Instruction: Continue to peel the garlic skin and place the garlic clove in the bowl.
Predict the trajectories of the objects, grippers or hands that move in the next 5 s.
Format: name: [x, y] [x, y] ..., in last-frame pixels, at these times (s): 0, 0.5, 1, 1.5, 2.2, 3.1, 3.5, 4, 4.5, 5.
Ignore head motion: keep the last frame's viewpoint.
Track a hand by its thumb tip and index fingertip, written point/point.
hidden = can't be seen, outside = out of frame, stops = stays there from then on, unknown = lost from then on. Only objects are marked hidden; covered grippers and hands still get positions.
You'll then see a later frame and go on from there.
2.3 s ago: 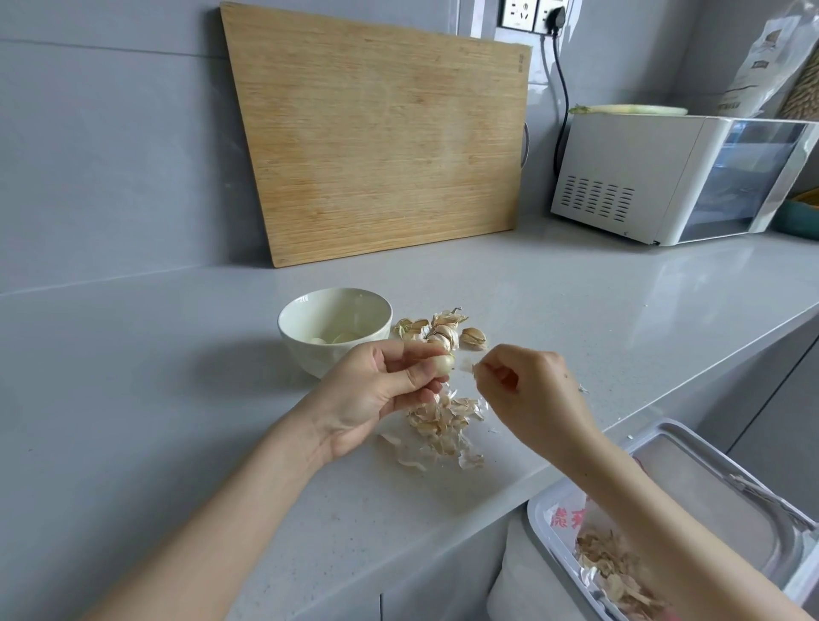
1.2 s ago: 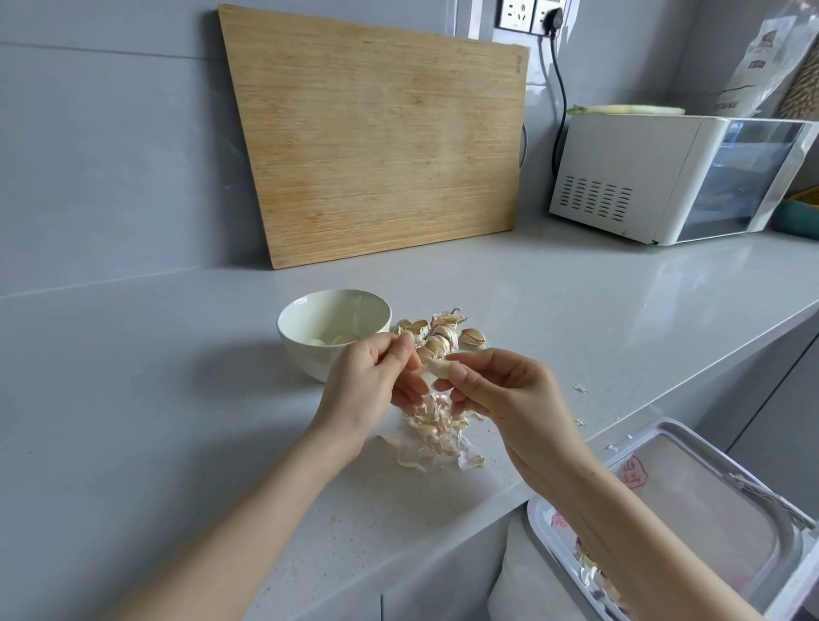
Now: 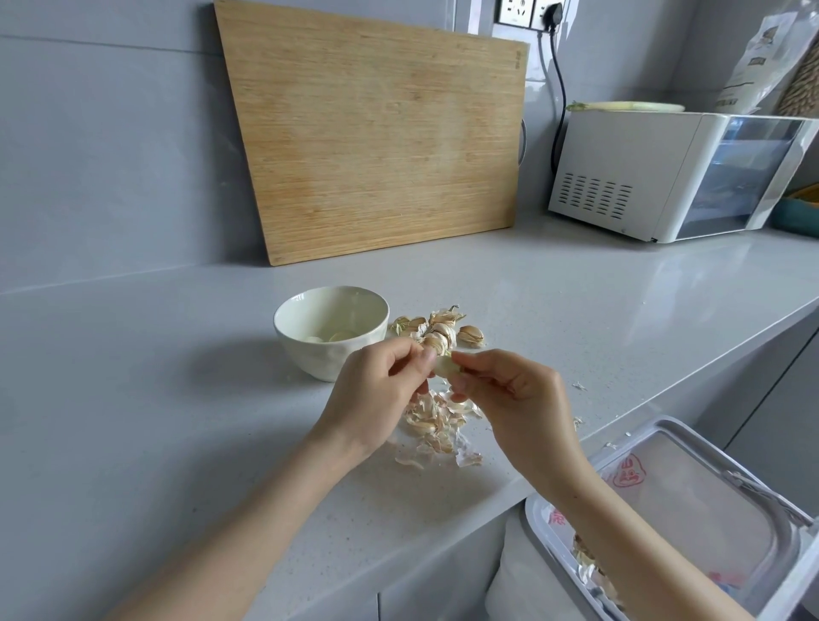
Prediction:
pale garlic clove: [443, 365] [444, 379] [455, 363] [457, 356] [450, 365] [461, 353] [454, 359] [448, 360] [445, 363] [438, 360]
left hand: [434, 348]/[430, 384] [422, 368]/[416, 389] [426, 352]/[435, 374] [434, 340]/[450, 340] [437, 357]/[434, 354] [441, 356]/[445, 368] [444, 345]/[435, 375] [434, 345]/[454, 379] [432, 346]/[422, 385] [420, 351]/[430, 384]
right hand: [448, 375]/[446, 360] [454, 378]/[442, 374] [463, 374]/[457, 359] [464, 367]/[459, 355] [457, 369]/[450, 363] [468, 362]/[464, 352] [451, 368]/[456, 361] [449, 369]/[448, 364] [446, 369]/[445, 369] [444, 363]/[436, 360]

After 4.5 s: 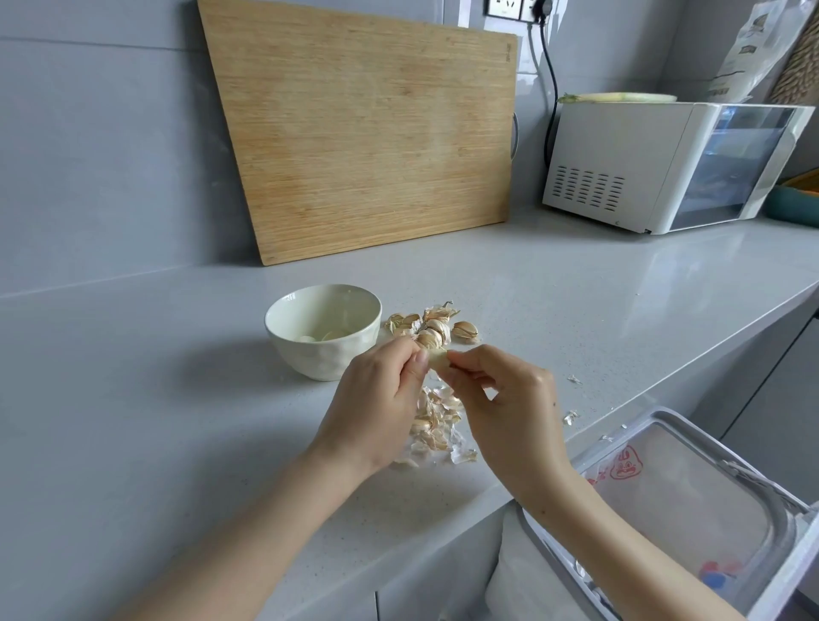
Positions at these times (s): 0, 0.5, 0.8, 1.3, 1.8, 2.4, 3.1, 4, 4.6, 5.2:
pale garlic clove: [438, 360] [430, 357] [442, 350] [455, 348] [438, 351] [443, 356] [448, 350] [444, 352] [436, 347] [436, 347]
left hand: [425, 343]/[414, 383] [413, 348]/[423, 381] [417, 347]/[432, 369] [416, 369]/[432, 368] [450, 348]/[455, 350] [430, 349]/[448, 330] [447, 351]/[463, 361] [448, 351]/[460, 362] [442, 357]/[437, 333] [450, 354]/[444, 343]
right hand: [439, 365]/[437, 366] [437, 360]/[428, 357] [455, 357]/[440, 364] [462, 354]/[448, 356] [441, 370]/[430, 372] [444, 371]/[433, 372] [447, 364]/[432, 358] [457, 351]/[444, 360] [454, 352]/[443, 379] [448, 328]/[457, 375]

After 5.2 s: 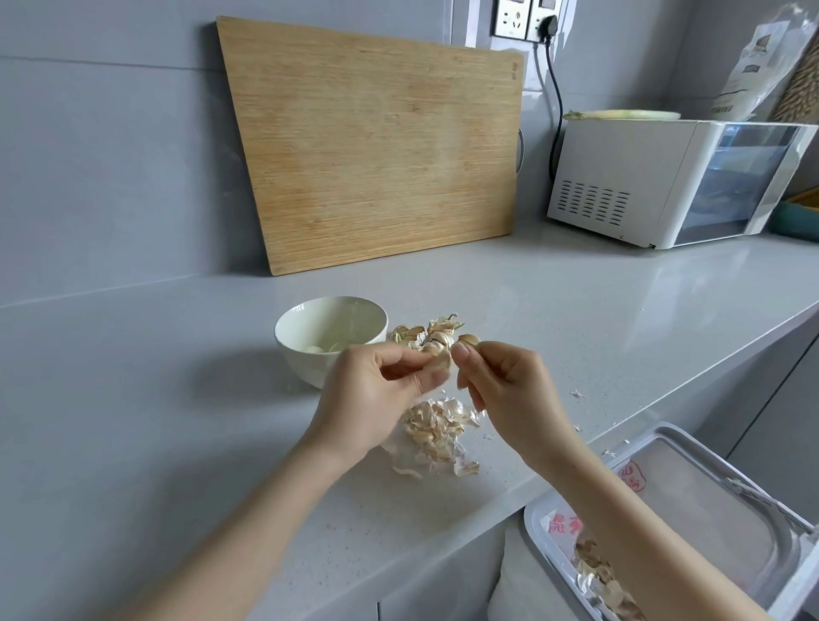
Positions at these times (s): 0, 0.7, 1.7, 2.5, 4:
partial garlic bulb: [433, 350] [405, 365] [438, 368] hidden [443, 414]
left hand: [453, 369]/[448, 357] [354, 318]/[352, 309] [432, 362]/[438, 368] [426, 359]/[424, 368] [425, 353]/[427, 370]
right hand: [452, 343]/[461, 388] [386, 367]/[393, 350] [442, 363]/[438, 387] [423, 367]/[423, 376] [438, 355]/[427, 359]

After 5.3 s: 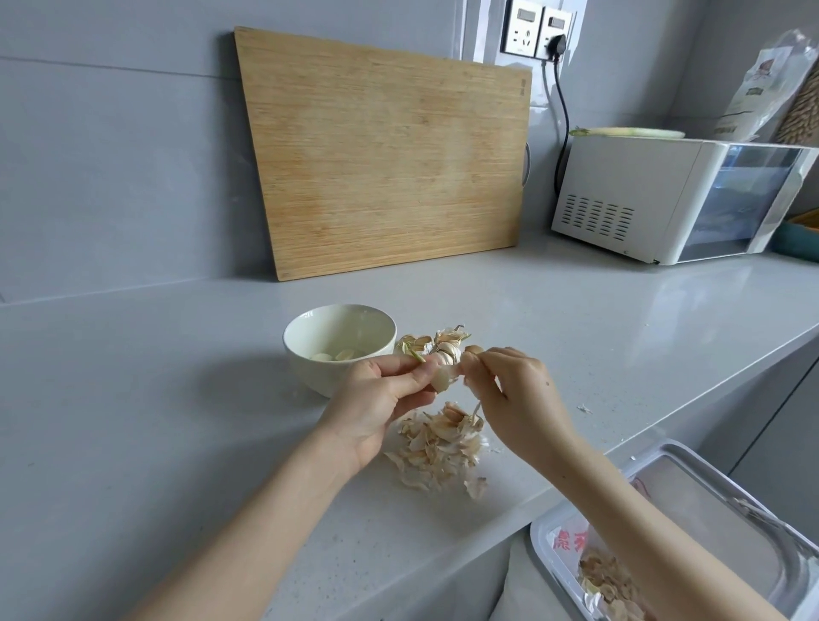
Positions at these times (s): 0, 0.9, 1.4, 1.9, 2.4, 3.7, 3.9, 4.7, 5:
partial garlic bulb: [452, 426] [452, 426] [452, 426] [452, 426] [452, 426] [464, 385] stops
garlic clove with green sprout: [440, 373] [439, 359] [432, 354] [433, 363] [437, 362] [342, 356] stops
left hand: [435, 367]/[442, 366] [435, 348]/[440, 360] [431, 368]/[439, 358] [439, 349]/[450, 362] [427, 342]/[444, 365] [453, 367]/[452, 394] [446, 372]/[459, 401] [436, 356]/[442, 390] [423, 350]/[431, 374]
right hand: [459, 353]/[475, 387] [446, 353]/[427, 379] [434, 345]/[431, 357] [427, 375]/[440, 380] [460, 357]/[456, 375] [431, 398]/[452, 375] [447, 392]/[459, 384] [445, 370]/[467, 389] [449, 394]/[448, 377]

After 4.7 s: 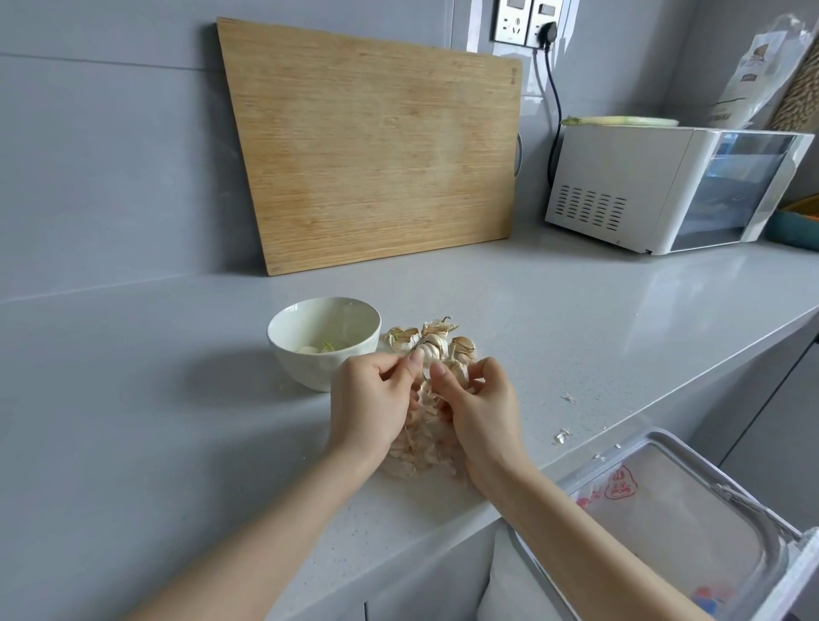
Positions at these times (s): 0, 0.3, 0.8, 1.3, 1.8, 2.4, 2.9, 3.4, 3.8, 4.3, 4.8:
partial garlic bulb: [452, 375] [448, 378] [435, 395] stops
small garlic clove: [420, 369] [410, 364] [417, 369] [413, 359] [422, 369] [415, 358] [413, 356] [422, 363] [412, 373] [414, 366] [407, 349]
left hand: [418, 347]/[424, 381] [405, 341]/[413, 365] [412, 346]/[418, 374] [411, 331]/[419, 369] [422, 346]/[433, 376] [404, 350]/[422, 343] [406, 342]/[417, 354] [418, 359]/[438, 362] [410, 352]/[424, 364] [414, 338]/[427, 356] [402, 330]/[410, 356]
right hand: [428, 361]/[450, 380] [432, 385]/[432, 368] [433, 364]/[418, 363] [450, 357]/[425, 362] [455, 337]/[443, 348] [426, 350]/[425, 372] [423, 356]/[422, 373] [452, 356]/[453, 363] [468, 339]/[468, 354] [419, 347]/[422, 371] [414, 342]/[409, 354]

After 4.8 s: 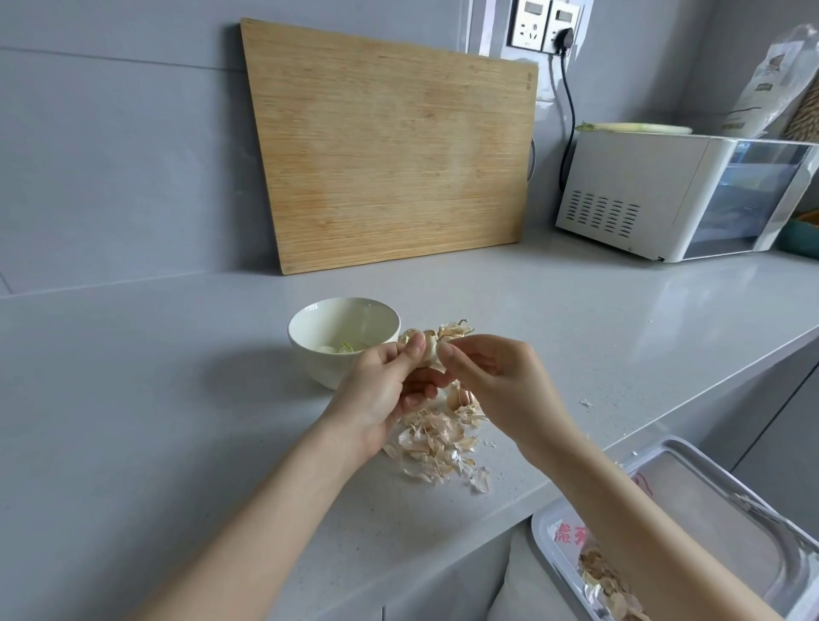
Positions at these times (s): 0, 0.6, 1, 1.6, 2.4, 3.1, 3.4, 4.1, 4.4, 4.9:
small garlic clove: [430, 351] [444, 356] [445, 354] [447, 352] [448, 370] [441, 364] [440, 357] [445, 358] stops
left hand: [425, 332]/[433, 358] [444, 350]/[443, 364] [442, 346]/[449, 358] [444, 344]/[457, 357] [450, 364]/[457, 375] [442, 353]/[451, 359] [439, 348]/[434, 363] [442, 348]/[436, 357] [445, 352]/[442, 365] [448, 349]/[460, 354]
right hand: [438, 344]/[432, 356] [452, 358]/[440, 365] [455, 344]/[441, 354] [454, 350]/[445, 343] [455, 372]/[461, 378] [452, 357]/[446, 358] [446, 360]/[444, 363] [461, 364]/[457, 384] [476, 344]/[470, 359] [461, 345]/[461, 370]

